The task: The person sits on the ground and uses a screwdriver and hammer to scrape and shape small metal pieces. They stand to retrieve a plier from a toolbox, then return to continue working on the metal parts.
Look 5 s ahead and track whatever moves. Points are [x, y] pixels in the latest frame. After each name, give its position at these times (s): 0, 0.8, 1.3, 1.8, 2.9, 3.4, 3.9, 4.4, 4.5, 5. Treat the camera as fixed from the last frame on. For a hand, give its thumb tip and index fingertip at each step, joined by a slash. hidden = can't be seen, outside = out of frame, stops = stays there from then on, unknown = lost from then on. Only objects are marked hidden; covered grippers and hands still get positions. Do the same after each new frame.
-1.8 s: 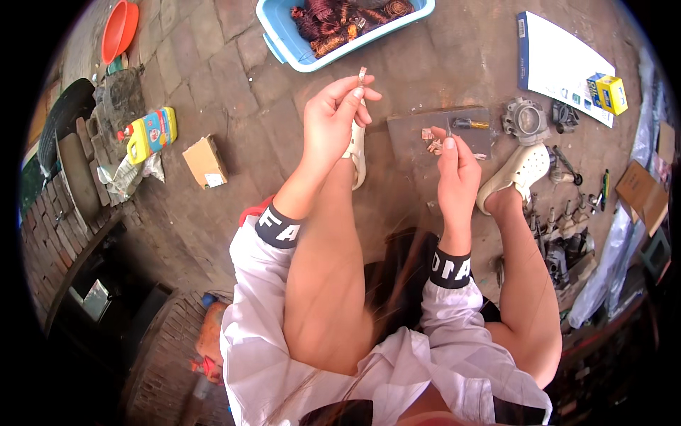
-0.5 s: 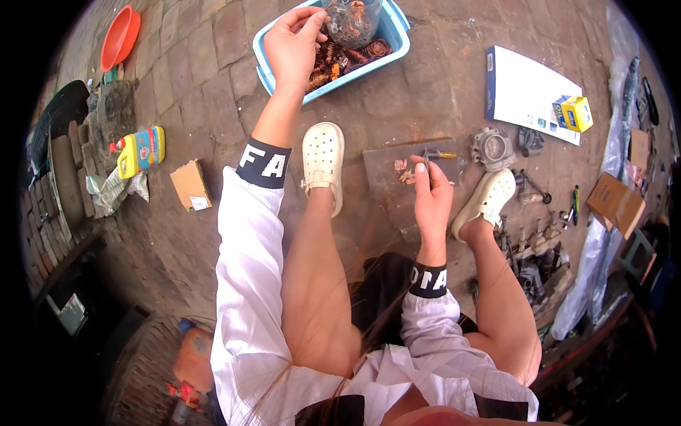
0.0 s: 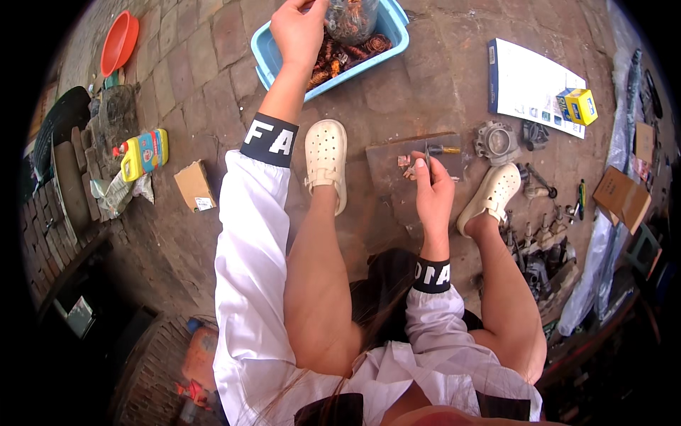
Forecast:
flat steel scraper blade: [428, 161] [459, 169] [445, 180] [444, 181] [442, 185] [424, 180] [421, 174] [426, 180] [429, 180] [440, 172]
left hand: outside [227, 30]/[239, 10] [357, 156]/[358, 152] [351, 163]/[351, 160] [313, 144]/[315, 114] [399, 164]/[399, 158] [400, 165]/[401, 160] [397, 161]/[401, 154] [396, 161]/[399, 153] [389, 146]/[390, 146]
right hand: [419, 161]/[415, 156] [450, 163]/[445, 164] [435, 177]/[437, 186] unknown

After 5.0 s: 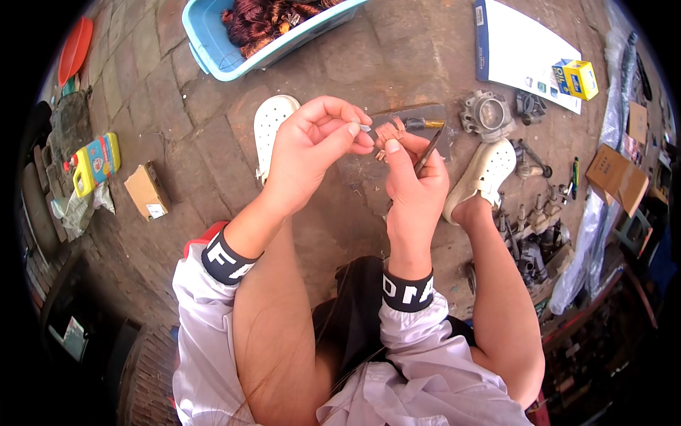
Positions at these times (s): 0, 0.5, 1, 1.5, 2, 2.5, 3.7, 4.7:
flat steel scraper blade: [427, 153] [420, 179] [433, 168] [435, 166] [415, 161] [414, 154] [349, 145] [377, 166]
small square copper and gray metal piece: [387, 133] [378, 139] [377, 141] [383, 142] [364, 144] [370, 175] [340, 126] [353, 139]
left hand: [354, 121]/[355, 120] [371, 147]/[376, 119] [365, 158]/[370, 111] [367, 161]/[368, 126] [355, 159]/[350, 154] [359, 187]/[353, 183] [327, 140]/[326, 122] [337, 148]/[341, 141]
right hand: [392, 142]/[394, 134] [390, 150]/[400, 135] [388, 151]/[400, 136] [394, 150]/[403, 144] [375, 151]/[383, 143] [381, 155]/[371, 158] [357, 158]/[356, 144] [355, 145]/[370, 169]

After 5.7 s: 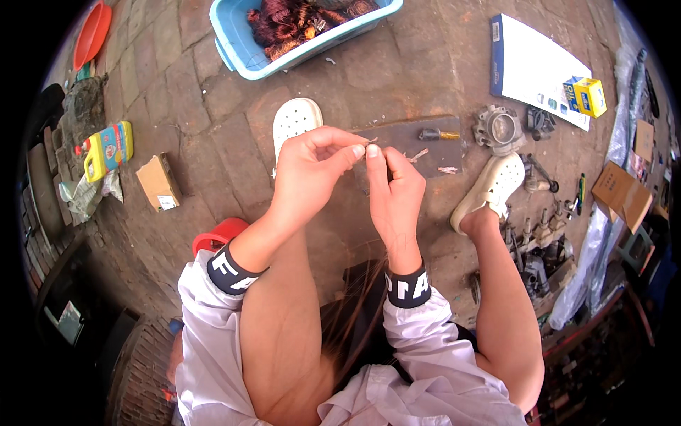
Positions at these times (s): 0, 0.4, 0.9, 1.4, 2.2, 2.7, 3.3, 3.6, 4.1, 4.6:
flat steel scraper blade: [387, 170] [387, 170] [393, 165] [391, 150] [367, 155] [367, 156] [366, 151] [365, 146] stops
small square copper and gray metal piece: [368, 142] [368, 147] [363, 158] [357, 138] [352, 144] [353, 145] [354, 140] [353, 135] stops
left hand: [360, 150]/[363, 144] [359, 152]/[364, 148] [362, 150]/[367, 129] [359, 147]/[363, 129] [352, 152]/[357, 136] [353, 153]/[357, 135] [354, 146]/[357, 134] [353, 143]/[354, 129] [350, 139]/[350, 124] [349, 140]/[349, 123]
right hand: [373, 149]/[378, 173] [371, 152]/[371, 179] [371, 156]/[371, 163] [379, 153]/[374, 151] [370, 160]/[369, 144] [368, 161]/[367, 147] [367, 155]/[367, 142] stops

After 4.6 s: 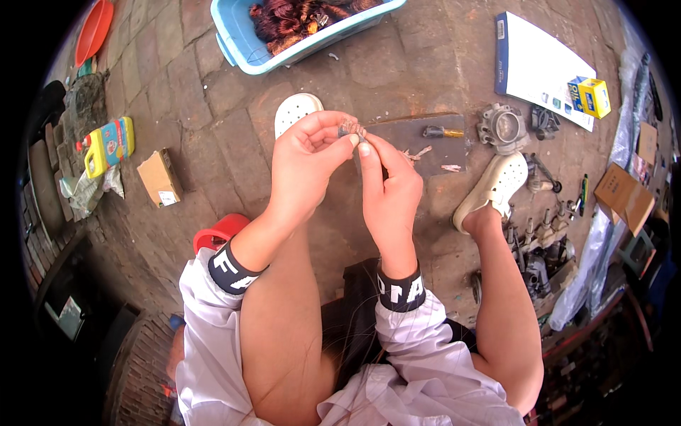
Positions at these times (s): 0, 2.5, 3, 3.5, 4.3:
flat steel scraper blade: [364, 142] [455, 180] [449, 186] [452, 188] [449, 195]
small square copper and gray metal piece: [352, 130] [443, 132] [409, 148] [408, 154] [409, 155]
right hand: [364, 147]/[366, 136] [447, 148]/[447, 154] [412, 168]/[420, 169] [420, 167]/[424, 161] [414, 169]/[412, 172]

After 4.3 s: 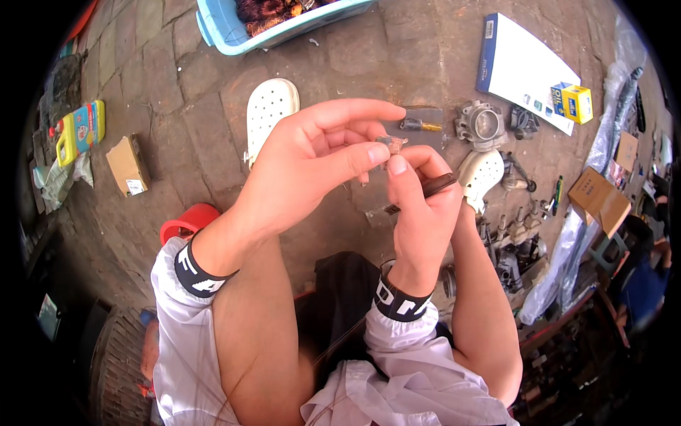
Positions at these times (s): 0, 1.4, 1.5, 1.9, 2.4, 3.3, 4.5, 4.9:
flat steel scraper blade: [430, 189] [386, 178] [382, 181] [381, 187] [378, 182] [362, 184] [327, 170] hidden
small square copper and gray metal piece: [390, 145] [376, 163] [372, 166] [374, 171] [369, 167] [357, 173] [327, 164] [329, 163]
left hand: [382, 160]/[396, 119] [373, 188]/[370, 133] [368, 195]/[366, 140] [368, 197]/[367, 150] [367, 191]/[358, 149] [357, 191]/[350, 167] [321, 165]/[313, 171] [325, 167]/[313, 173]
right hand: [394, 160]/[392, 163] [391, 176]/[378, 184] [384, 180]/[374, 187] [390, 189]/[374, 194] [385, 181]/[367, 191] [363, 181]/[359, 195] [328, 175]/[319, 185] [332, 176]/[320, 186]

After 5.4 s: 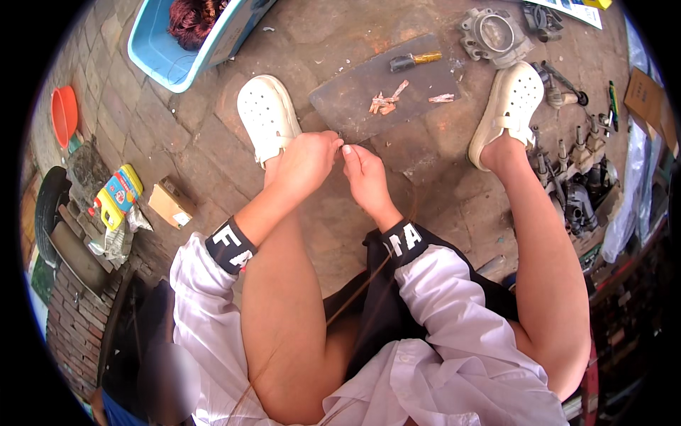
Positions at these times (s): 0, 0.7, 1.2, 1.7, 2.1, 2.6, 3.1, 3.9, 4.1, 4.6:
flat steel scraper blade: hidden hidden hidden [342, 146] [342, 143] [346, 120] [369, 120] [351, 114] [356, 111] [360, 142]
small square copper and gray metal piece: [340, 137] [341, 138] [340, 137] [339, 138] [340, 138] [314, 109] [318, 135] [311, 132] [313, 124] [291, 137]
left hand: [336, 143]/[327, 151] [336, 142]/[328, 151] [336, 145]/[326, 153] [332, 144]/[327, 150] [335, 143]/[325, 148] [304, 116]/[315, 117] [293, 138]/[305, 125] [291, 129]/[306, 123] [300, 136]/[303, 122] [277, 155]/[272, 139]
right hand: [346, 147]/[337, 158] [344, 145]/[339, 159] [343, 146]/[339, 157] [344, 147]/[340, 157] [345, 145]/[343, 157] [354, 136]/[349, 133] [332, 134]/[333, 131] [327, 130]/[323, 129] [328, 128]/[321, 127] [306, 154]/[305, 130]

